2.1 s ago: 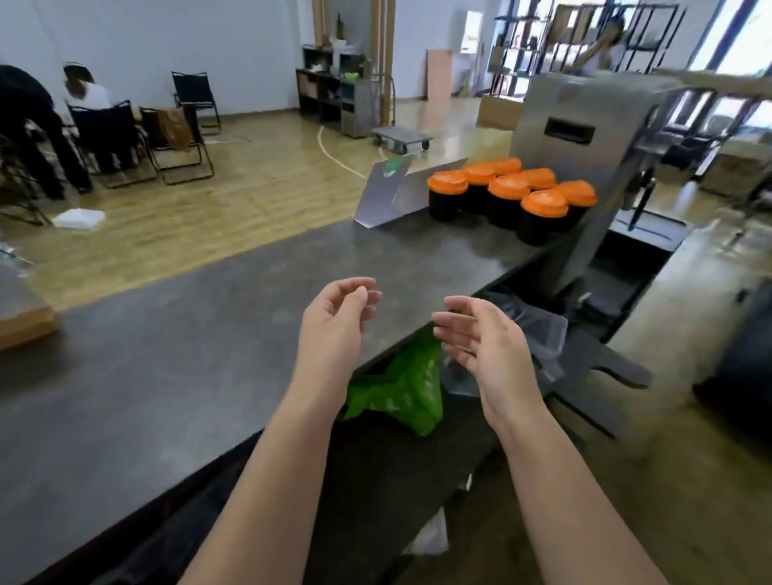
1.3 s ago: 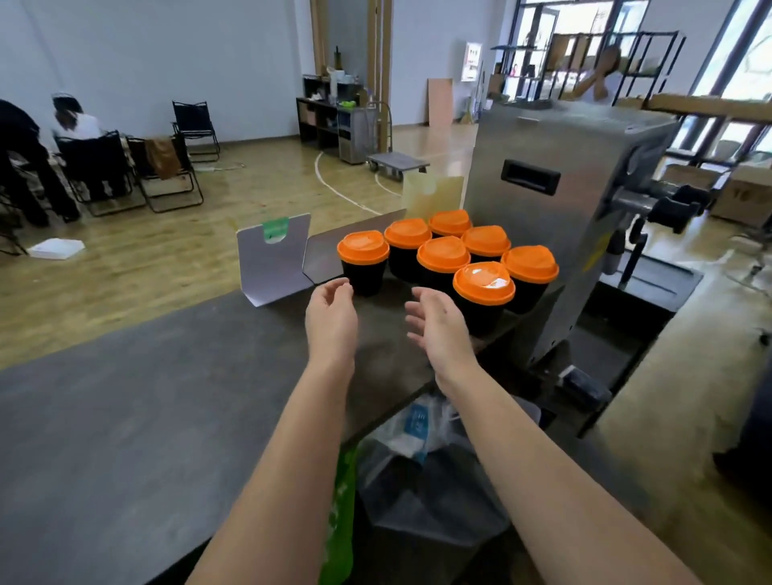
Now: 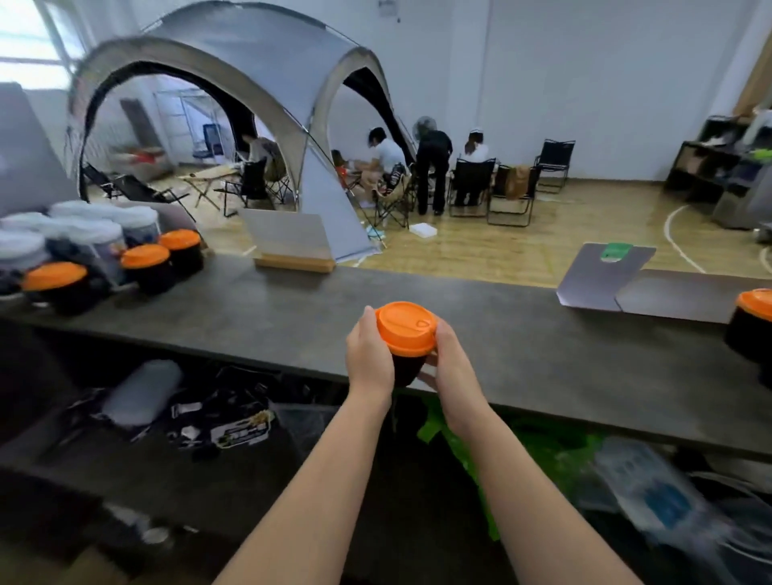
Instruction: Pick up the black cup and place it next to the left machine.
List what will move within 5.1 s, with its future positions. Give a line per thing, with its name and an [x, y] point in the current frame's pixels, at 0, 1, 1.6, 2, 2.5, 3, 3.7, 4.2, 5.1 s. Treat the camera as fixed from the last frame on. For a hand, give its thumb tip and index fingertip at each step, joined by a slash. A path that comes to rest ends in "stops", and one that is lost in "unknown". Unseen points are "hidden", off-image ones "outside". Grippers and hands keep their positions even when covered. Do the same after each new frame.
black cup with orange lid: [407, 343] [267, 287] [266, 285] [267, 285] [268, 289] stops
left hand: [369, 302]/[392, 321] [237, 255]/[257, 266] [245, 273]/[262, 266] [253, 268]/[268, 263] [249, 271]/[267, 266] [249, 276]/[267, 268] stops
right hand: [435, 319]/[415, 314] [280, 277]/[289, 274] [273, 275]/[281, 265] [266, 273]/[285, 268] [280, 272]/[283, 266] [282, 277]/[283, 267] [283, 280]/[287, 270] [294, 277]/[284, 269] [280, 276]/[281, 270]

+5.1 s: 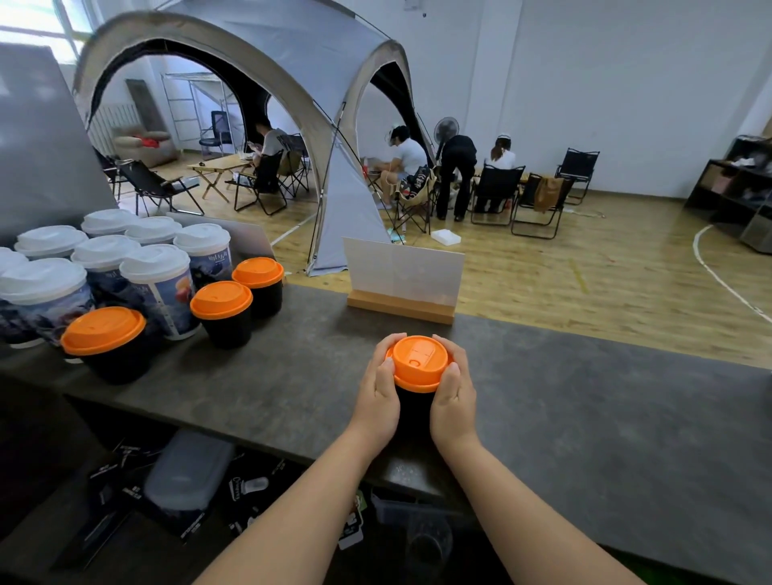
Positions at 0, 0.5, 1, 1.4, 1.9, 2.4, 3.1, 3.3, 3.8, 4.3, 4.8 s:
black cup with orange lid: [417, 375] [412, 380] [410, 380] [294, 364] [181, 356] [172, 354] [172, 354] hidden hidden hidden hidden
left hand: [393, 356]/[408, 337] [382, 354]/[400, 336] [371, 351]/[377, 343] [241, 365]/[273, 343] [131, 356]/[167, 338] [114, 364]/[139, 346] [328, 325]/[360, 308] [510, 360]/[543, 358] outside outside outside
right hand: [447, 358]/[433, 340] [438, 364]/[428, 341] [436, 366]/[425, 346] [340, 348]/[323, 340] [214, 348]/[208, 337] [213, 348]/[221, 331] [469, 349]/[453, 327] [684, 409]/[655, 386] outside outside outside

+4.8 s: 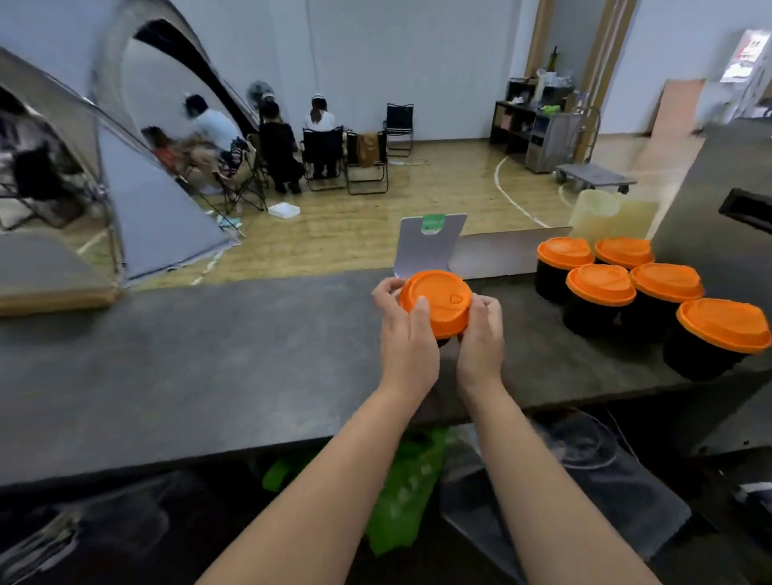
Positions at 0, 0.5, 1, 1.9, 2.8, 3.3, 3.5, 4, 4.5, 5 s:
black cup with orange lid: [435, 309] [229, 344] [212, 344] [197, 343] [213, 346] [208, 346] [208, 344] [204, 343] [207, 338] [210, 339]
left hand: [419, 296]/[407, 277] [176, 306]/[206, 314] [168, 328]/[198, 308] [184, 329]/[193, 311] [177, 331]/[203, 312] [171, 334]/[196, 313] [174, 333]/[193, 315] [175, 330]/[186, 315] [182, 330]/[198, 304] [162, 332]/[186, 314]
right hand: [471, 294]/[462, 306] [256, 316]/[249, 312] [232, 324]/[221, 307] [191, 335]/[222, 312] [242, 324]/[228, 310] [236, 328]/[234, 307] [241, 326]/[227, 310] [231, 326]/[230, 311] [226, 327]/[233, 304] [241, 320]/[252, 300]

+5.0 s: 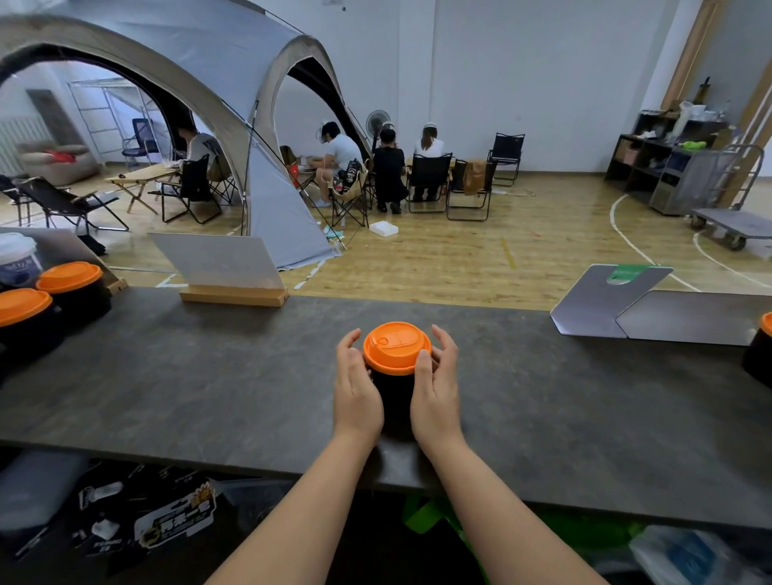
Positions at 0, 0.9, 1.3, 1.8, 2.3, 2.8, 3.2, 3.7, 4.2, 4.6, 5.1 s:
black cup with orange lid: [396, 364] [249, 309] [137, 290] [128, 291] stops
black cup with orange lid: hidden hidden hidden hidden hidden outside outside outside [531, 344] [326, 335] [299, 348]
left hand: [352, 348]/[366, 332] [217, 315]/[221, 297] [89, 290]/[118, 283] [75, 288]/[107, 285] [101, 314]/[121, 305] [431, 364]/[453, 369] [745, 392]/outside outside [507, 328]/[534, 327] [293, 325]/[311, 314] [254, 324]/[273, 317]
right hand: [423, 350]/[428, 328] [270, 298]/[267, 285] [151, 275]/[159, 272] [142, 275]/[157, 270] [213, 305]/[191, 308] [574, 425]/[537, 407] outside outside [577, 341]/[559, 340] [353, 323]/[342, 322] [319, 336]/[313, 314]

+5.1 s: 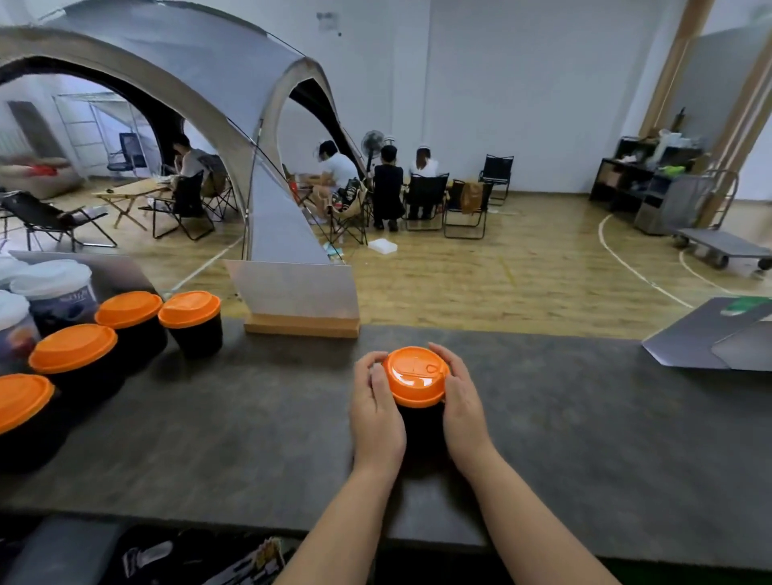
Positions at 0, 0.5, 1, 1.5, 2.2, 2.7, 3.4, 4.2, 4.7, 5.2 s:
black cup with orange lid: [417, 390] [416, 395] [409, 395] [415, 396] [409, 396] [412, 396] [410, 391] [409, 388] [408, 389] [180, 369]
left hand: [374, 365]/[391, 356] [375, 371]/[387, 360] [373, 379]/[390, 356] [402, 377]/[396, 356] [374, 377]/[392, 359] [367, 371]/[383, 365] [380, 375]/[378, 348] [382, 375]/[387, 355] [367, 376]/[373, 355] [148, 378]/[138, 352]
right hand: [442, 377]/[428, 351] [438, 378]/[427, 353] [429, 386]/[418, 365] [428, 383]/[426, 364] [436, 374]/[416, 354] [442, 375]/[427, 362] [436, 375]/[422, 356] [438, 378]/[424, 355] [431, 362]/[428, 357] [216, 346]/[201, 343]

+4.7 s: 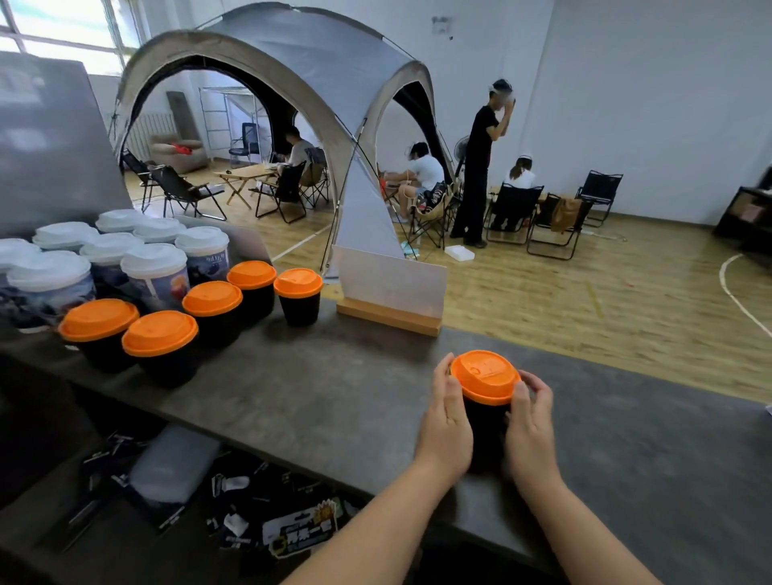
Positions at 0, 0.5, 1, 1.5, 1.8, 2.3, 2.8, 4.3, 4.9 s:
black cup with orange lid: [485, 396] [285, 332] [269, 326] stops
black cup with orange lid: hidden hidden hidden hidden hidden outside outside [657, 411] [496, 401]
left hand: [448, 374]/[455, 355] [265, 335]/[260, 312] [242, 327]/[246, 311] [230, 336]/[233, 322] [246, 350]/[272, 338] [473, 381]/[505, 391] [744, 454]/outside [617, 364]/[625, 359] [464, 361]/[487, 351]
right hand: [515, 374]/[510, 369] [318, 320]/[306, 314] [299, 318]/[294, 311] [311, 319]/[306, 309] [381, 356]/[366, 348] [578, 459]/[560, 443] outside [700, 396]/[646, 380] [527, 394]/[518, 365]

